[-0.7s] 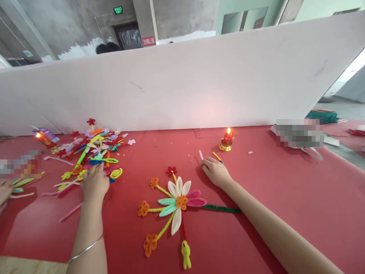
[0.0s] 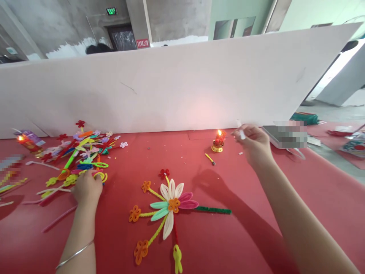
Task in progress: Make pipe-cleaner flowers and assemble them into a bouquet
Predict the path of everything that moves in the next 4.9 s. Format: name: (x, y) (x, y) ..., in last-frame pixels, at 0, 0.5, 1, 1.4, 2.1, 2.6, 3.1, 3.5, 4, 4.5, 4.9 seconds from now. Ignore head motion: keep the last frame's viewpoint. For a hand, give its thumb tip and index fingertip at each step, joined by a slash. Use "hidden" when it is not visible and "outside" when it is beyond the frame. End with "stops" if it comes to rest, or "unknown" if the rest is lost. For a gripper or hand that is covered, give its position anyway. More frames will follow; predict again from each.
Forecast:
translucent hot glue stick: (241, 130) (234, 135) (233, 136) (233, 136) (233, 136) (233, 136) (233, 137) (233, 137) (234, 136) (233, 136) (233, 133)
pink pipe-cleaner petal: hidden hidden (81, 170) (81, 170) (80, 170) (81, 171) (81, 171) (81, 171) (82, 171) (104, 172) (126, 173)
left hand: (98, 173)/(96, 172) (99, 173)/(86, 173) (95, 168)/(87, 172) (94, 168)/(87, 171) (94, 168)/(88, 170) (94, 169)/(88, 171) (95, 168)/(91, 173) (95, 169)/(91, 172) (96, 169)/(94, 173) (100, 168)/(96, 172) (109, 166)/(110, 170)
right hand: (235, 134)/(237, 132) (243, 135)/(237, 135) (241, 136)/(236, 137) (241, 136)/(237, 137) (242, 137)/(237, 137) (243, 138)/(237, 137) (243, 138)/(237, 138) (242, 138)/(237, 138) (242, 138)/(237, 138) (242, 136)/(238, 136) (245, 133)/(240, 134)

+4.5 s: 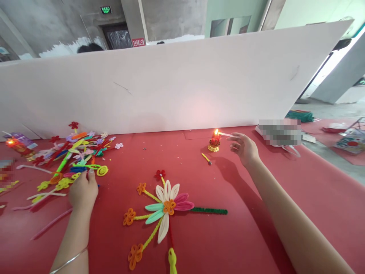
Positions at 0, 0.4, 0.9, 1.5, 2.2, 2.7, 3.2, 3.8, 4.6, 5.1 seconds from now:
translucent hot glue stick: (228, 135) (229, 132) (203, 166) (198, 183) (195, 190) (195, 193) (189, 201) (220, 157) (228, 137) (226, 137)
pink pipe-cleaner petal: (99, 176) (123, 177) (155, 178) (173, 190) (174, 192) (174, 193) (174, 192) (166, 186) (161, 181) (161, 182)
left hand: (94, 172)/(90, 175) (103, 169)/(104, 173) (154, 176)/(156, 184) (172, 190)/(167, 203) (171, 193)/(175, 198) (172, 193)/(175, 203) (173, 193)/(172, 203) (165, 185)/(163, 195) (161, 180)/(158, 189) (162, 182)/(159, 189)
right hand: (238, 135)/(233, 135) (240, 132)/(236, 133) (213, 165)/(207, 167) (202, 182)/(191, 186) (197, 187)/(193, 194) (200, 195)/(192, 198) (197, 206)/(186, 209) (229, 164)/(221, 160) (237, 139)/(233, 137) (234, 140)/(230, 138)

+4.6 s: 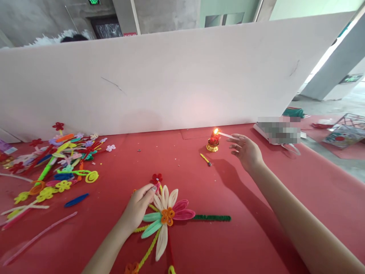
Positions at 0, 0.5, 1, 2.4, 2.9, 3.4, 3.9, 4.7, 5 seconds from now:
translucent hot glue stick: (229, 136) (227, 136) (227, 137) (227, 136) (227, 136) (226, 137) (191, 173) (186, 186) (185, 195)
pink pipe-cleaner petal: (158, 187) (158, 188) (159, 189) (159, 190) (159, 190) (159, 190) (162, 192) stops
left hand: (158, 187)/(154, 197) (159, 189)/(156, 197) (159, 188)/(156, 197) (159, 191)/(160, 197) (159, 190)/(156, 199) (159, 190)/(158, 199) (161, 192)/(164, 200) (163, 193)/(164, 203) (163, 193)/(163, 204)
right hand: (238, 139)/(233, 136) (236, 140)/(231, 137) (236, 141)/(231, 137) (235, 141)/(230, 137) (233, 141)/(228, 138) (233, 143)/(227, 138) (193, 171)/(196, 173) (184, 185)/(185, 188) (186, 196)/(183, 198)

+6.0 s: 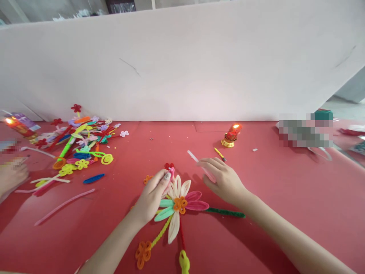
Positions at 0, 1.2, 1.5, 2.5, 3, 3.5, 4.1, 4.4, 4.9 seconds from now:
translucent hot glue stick: (201, 166) (186, 148) stops
pink pipe-cleaner petal: (172, 174) (199, 195) (196, 216) (188, 212) (190, 213) (192, 213) (192, 215) (192, 213) (193, 212)
left hand: (172, 175)/(171, 186) (184, 212)/(180, 206) (181, 204)/(179, 211) (181, 201)/(183, 210) (182, 203)/(177, 203) (183, 204)/(176, 202) (181, 206)/(175, 204) (177, 203)/(176, 197) (177, 202)/(178, 196)
right hand: (205, 174)/(195, 166) (211, 191)/(214, 199) (205, 215)/(206, 224) (193, 210)/(196, 219) (193, 211)/(195, 220) (198, 220)/(188, 211) (199, 219)/(196, 220) (202, 216)/(195, 214) (202, 212)/(200, 217)

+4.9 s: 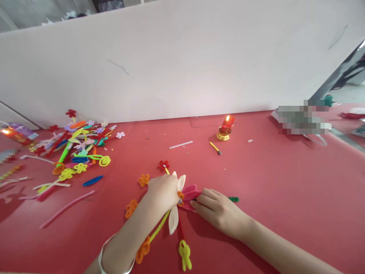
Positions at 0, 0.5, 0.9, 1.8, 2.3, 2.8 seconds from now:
right hand: (198, 205)/(196, 211) (197, 206)/(196, 210) (197, 206)/(194, 208) (197, 206)/(192, 206) (196, 207)/(191, 206) (197, 207)/(193, 209)

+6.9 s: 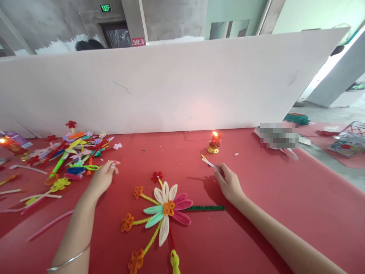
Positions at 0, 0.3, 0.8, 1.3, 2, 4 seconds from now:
translucent hot glue stick: (211, 164) (214, 163) (219, 170) (212, 192) (219, 198) (263, 137)
pink pipe-cleaner petal: (115, 164) (146, 166) (179, 184) (193, 198) (196, 200) (177, 179)
left hand: (115, 165)/(119, 166) (147, 166)/(148, 170) (181, 182)/(182, 189) (192, 196)/(186, 207) (194, 197)/(191, 212) (178, 177)/(173, 191)
right hand: (215, 169)/(214, 171) (216, 167)/(214, 169) (211, 171)/(216, 178) (198, 189)/(199, 189) (198, 194)/(203, 195) (255, 140)/(254, 132)

